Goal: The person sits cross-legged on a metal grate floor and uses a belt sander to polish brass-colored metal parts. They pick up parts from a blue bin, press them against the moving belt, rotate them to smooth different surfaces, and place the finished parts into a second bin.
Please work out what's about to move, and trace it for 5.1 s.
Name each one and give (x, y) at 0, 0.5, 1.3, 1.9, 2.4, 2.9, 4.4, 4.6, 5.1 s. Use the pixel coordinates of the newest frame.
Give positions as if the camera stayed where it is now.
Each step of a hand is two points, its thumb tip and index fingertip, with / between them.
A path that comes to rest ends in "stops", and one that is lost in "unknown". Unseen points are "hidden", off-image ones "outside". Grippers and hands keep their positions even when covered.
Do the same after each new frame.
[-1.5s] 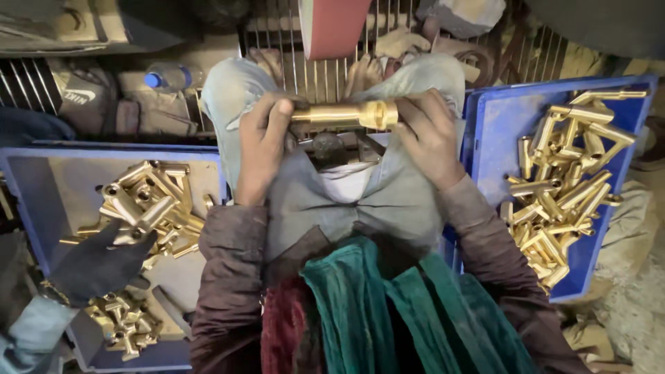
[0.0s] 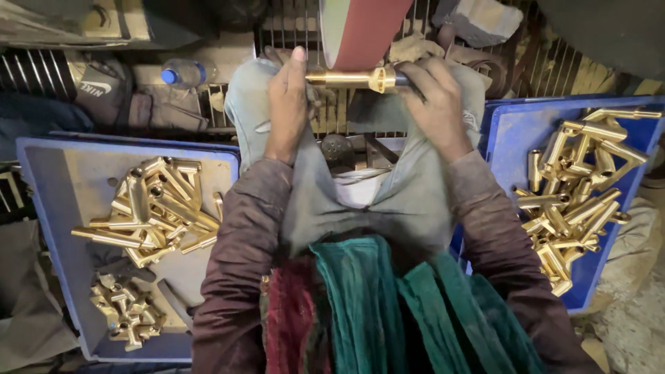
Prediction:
angled brass faucet body: (364, 80) (355, 94) (365, 87) (359, 111) (387, 152) (401, 163) (357, 144) (357, 147) (378, 165)
dark steel holding rod: (405, 80) (390, 91) (403, 87) (396, 135) hidden hidden hidden hidden hidden
small dark grip pad: (310, 91) (279, 79) (312, 94) (307, 93) (327, 123) (344, 150) (327, 150) (328, 153) hidden
left hand: (298, 51)/(318, 70) (296, 67)/(312, 95) (297, 58)/(318, 84) (288, 66)/(309, 90) (327, 114)/(333, 114) (375, 173)/(350, 142) (349, 160)/(333, 146) (354, 166)/(339, 147) (317, 122)/(318, 107)
right hand: (399, 88)/(402, 65) (393, 82)/(392, 93) (393, 94)/(403, 73) (388, 142)/(397, 120) (396, 162)/(400, 144) (389, 162)/(390, 142) (367, 168)/(371, 152) (368, 168)/(371, 151) (378, 195)/(376, 184)

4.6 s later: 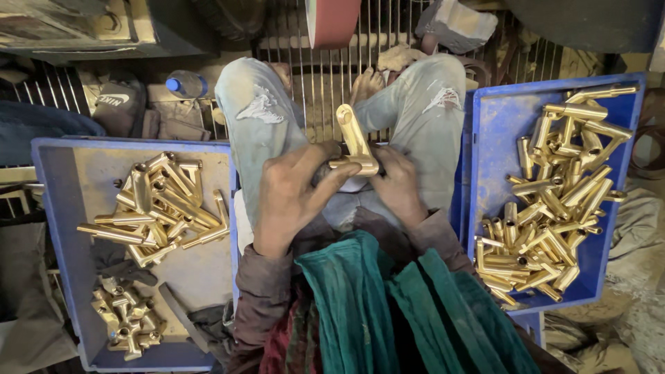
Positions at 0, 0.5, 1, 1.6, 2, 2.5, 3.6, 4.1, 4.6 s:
angled brass faucet body: (355, 148) (376, 165) (413, 184) (410, 184) (408, 184) (381, 167) hidden hidden hidden
dark steel holding rod: hidden hidden (427, 208) (427, 208) (418, 206) (404, 192) (386, 184) (521, 162) (516, 247)
small dark grip pad: (326, 156) hidden hidden hidden hidden hidden (233, 174) (287, 131) (317, 131)
left hand: (353, 169)/(337, 149) (316, 124)/(316, 108) (372, 207)/(371, 200) (378, 218)/(382, 200) (370, 217)/(364, 205) (363, 206)/(349, 203) (229, 161)/(229, 170) (291, 121)/(287, 119) (335, 132)/(319, 125)
right hand: (367, 167)/(370, 150) (376, 194)/(374, 183) (419, 212)/(410, 219) (410, 217)/(410, 219) (395, 206)/(402, 214) (388, 203)/(391, 207) (379, 169)/(368, 169) (503, 152)/(501, 151) (511, 249)/(528, 241)

